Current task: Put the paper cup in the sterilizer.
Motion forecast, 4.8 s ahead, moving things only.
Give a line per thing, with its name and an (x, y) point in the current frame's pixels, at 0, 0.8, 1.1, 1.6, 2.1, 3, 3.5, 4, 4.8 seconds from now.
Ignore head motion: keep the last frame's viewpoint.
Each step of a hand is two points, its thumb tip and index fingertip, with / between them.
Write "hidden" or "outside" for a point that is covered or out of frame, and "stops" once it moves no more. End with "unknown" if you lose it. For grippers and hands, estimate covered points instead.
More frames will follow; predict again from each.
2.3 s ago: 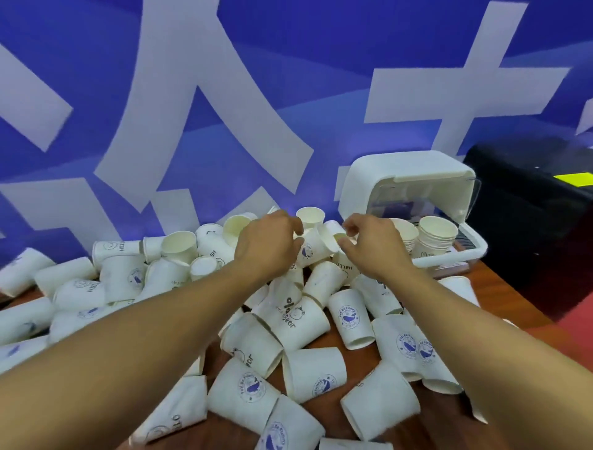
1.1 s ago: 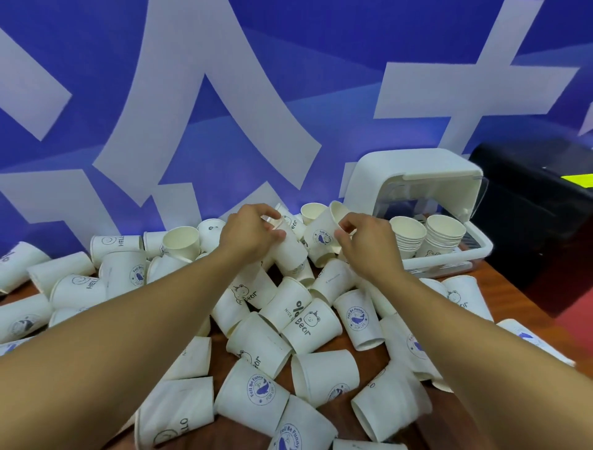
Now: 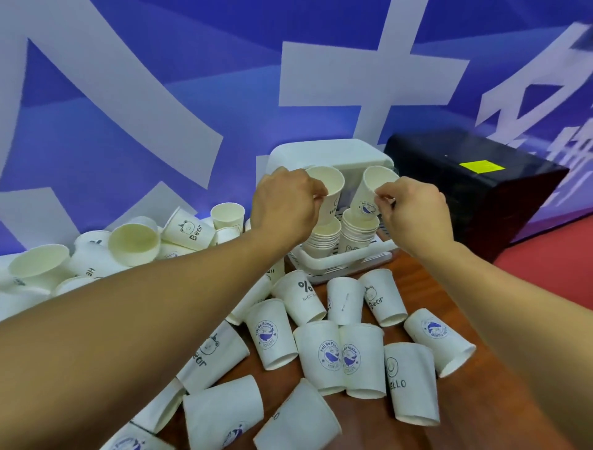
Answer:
white paper cup: (323, 193) (325, 226) stops
paper cup with blue whale logo: (372, 190) (355, 220) stops
paper cup with percent sign: (135, 241) (135, 241) (135, 241) (135, 241) (136, 241) (139, 241) (116, 213) (135, 159) (321, 193)
paper cup with Bear print: hidden (155, 276) (155, 276) (155, 276) (144, 286) (123, 307) (119, 280) (244, 194) (383, 191)
left hand: (322, 185)/(325, 179) (312, 220)/(323, 216) (313, 222)/(323, 217) (311, 231)/(321, 213) (166, 209)/(170, 200) (103, 247)/(110, 252) (78, 225)/(89, 225) (124, 162)/(129, 155) (315, 193)/(317, 188)
right hand: (378, 195)/(379, 192) (371, 230)/(358, 220) (370, 237)/(356, 221) (364, 246)/(358, 217) (255, 235)/(253, 207) (143, 301)/(127, 284) (136, 277)/(139, 266) (261, 201)/(266, 195) (391, 204)/(394, 196)

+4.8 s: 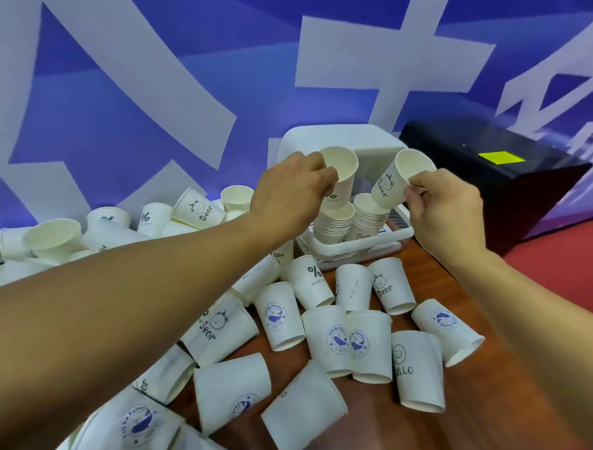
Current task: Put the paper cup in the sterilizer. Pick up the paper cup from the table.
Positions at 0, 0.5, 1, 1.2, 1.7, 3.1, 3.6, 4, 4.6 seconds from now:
paper cup with percent sign: (337, 176) (341, 183) (338, 200) (339, 202) (338, 209) stops
paper cup with Bear print: (400, 178) (385, 186) (376, 195) (374, 201) (368, 207) stops
left hand: (331, 177)/(333, 172) (333, 191)/(336, 188) (326, 197)/(337, 190) (325, 199)/(335, 194) (317, 214)/(332, 201) outside outside outside outside
right hand: (408, 191)/(411, 183) (387, 196)/(389, 188) (379, 203)/(380, 196) (380, 205)/(376, 200) (378, 220)/(366, 200) outside outside/(8, 241) (1, 281)/(25, 265) outside

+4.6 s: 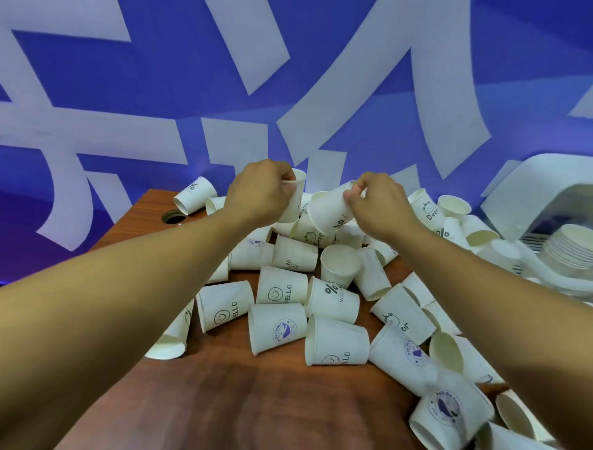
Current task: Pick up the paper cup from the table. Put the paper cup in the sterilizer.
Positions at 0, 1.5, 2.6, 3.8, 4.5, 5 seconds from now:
white printed paper cup: (290, 195) outside (586, 243) (580, 244) stops
paper cup with HELLO smiley: (332, 208) outside outside outside stops
paper cup with Bear print: (425, 210) (425, 210) (425, 210) (425, 210) (415, 187) (312, 161)
left hand: (287, 180)/(291, 183) outside (577, 240)/(592, 238) (432, 187)/(427, 182) (405, 182)/(412, 184) (295, 157)/(302, 158)
right hand: (352, 186)/(356, 197) outside outside (490, 204)/(493, 193) (464, 204)/(466, 195) (375, 206)/(376, 189)

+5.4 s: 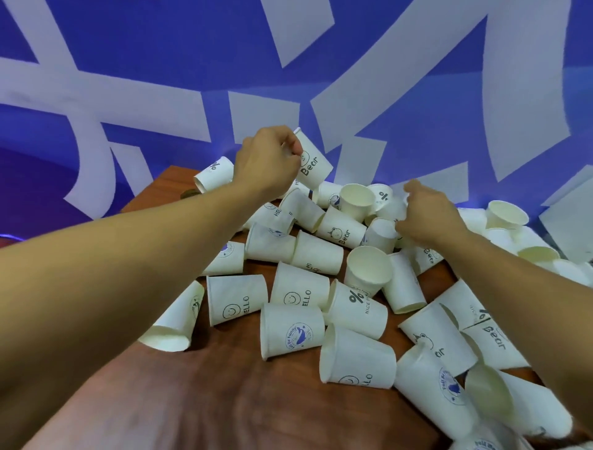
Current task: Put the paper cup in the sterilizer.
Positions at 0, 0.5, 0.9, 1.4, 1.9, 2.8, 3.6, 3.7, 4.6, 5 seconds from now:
paper cup with Bear print: (310, 160) (322, 175) (367, 144) outside outside outside outside outside outside outside
paper cup with HELLO smiley: (393, 212) (392, 215) (461, 189) outside outside outside outside outside outside outside
left hand: (294, 154)/(298, 151) (307, 167)/(312, 165) (352, 137)/(346, 111) outside outside outside outside outside outside outside
right hand: (397, 228)/(406, 195) (387, 240)/(396, 195) (445, 218)/(483, 145) outside outside outside outside outside outside outside

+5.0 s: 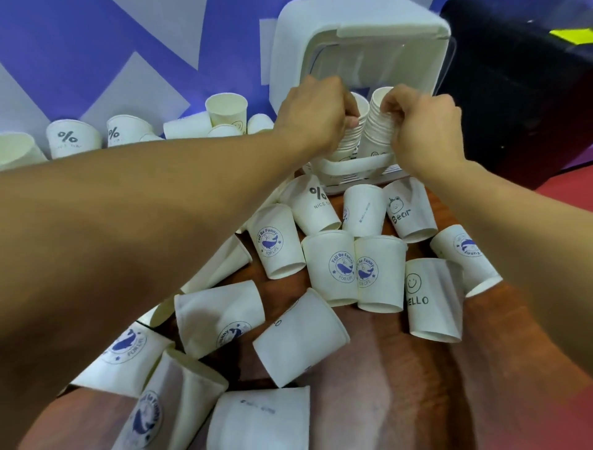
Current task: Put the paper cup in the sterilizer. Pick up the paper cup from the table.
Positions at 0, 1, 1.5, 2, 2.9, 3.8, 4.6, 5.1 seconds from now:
paper cup with HELLO smiley: (383, 109) (397, 108) (397, 108) (397, 108) (397, 108) (397, 108) hidden hidden
paper cup with HELLO smiley: (4, 394) (4, 394) (4, 394) outside (224, 42) (357, 64) (348, 104) (348, 106)
paper cup with blue whale logo: (122, 358) (122, 358) (122, 358) (76, 343) (403, 83) (407, 70) (390, 105) (391, 104)
left hand: (353, 116)/(354, 115) outside outside outside (197, 46)/(206, 27) (354, 61)/(359, 58) (338, 105)/(348, 103) (338, 112)/(347, 99)
right hand: (414, 124)/(389, 107) outside (35, 414)/(4, 365) (25, 385)/(2, 350) (426, 87)/(427, 73) (418, 66)/(419, 62) (412, 110)/(394, 103) (405, 137)/(399, 96)

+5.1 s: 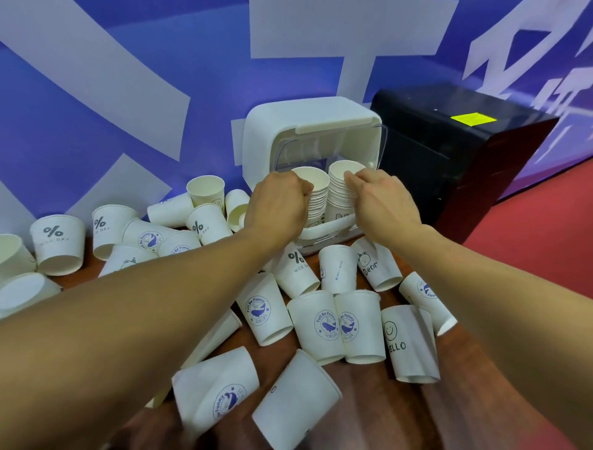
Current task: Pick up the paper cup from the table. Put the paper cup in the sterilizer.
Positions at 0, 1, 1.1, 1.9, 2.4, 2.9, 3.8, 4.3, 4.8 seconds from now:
paper cup with HELLO smiley: (311, 185) (316, 197) (316, 197) (316, 197) (316, 197) hidden hidden hidden hidden
white paper cup with small black print: (296, 400) (296, 400) (308, 401) (289, 425) (305, 344) (316, 159) (317, 177) (315, 182) (310, 182)
paper cup with blue whale logo: outside outside outside outside (367, 440) (390, 152) (347, 172) (345, 175) (349, 176)
left hand: (303, 190)/(309, 178) (322, 396)/(324, 347) (322, 403)/(325, 354) (314, 409)/(303, 385) (316, 331)/(326, 332) (321, 158)/(320, 152) (303, 175)/(317, 171) (302, 179)/(315, 171) (297, 222)/(297, 177)
right hand: (360, 202)/(350, 172) outside/(329, 431) outside outside (373, 410)/(382, 392) (392, 153)/(397, 147) (351, 166)/(344, 169) (351, 179)/(348, 183) (351, 185)/(354, 159)

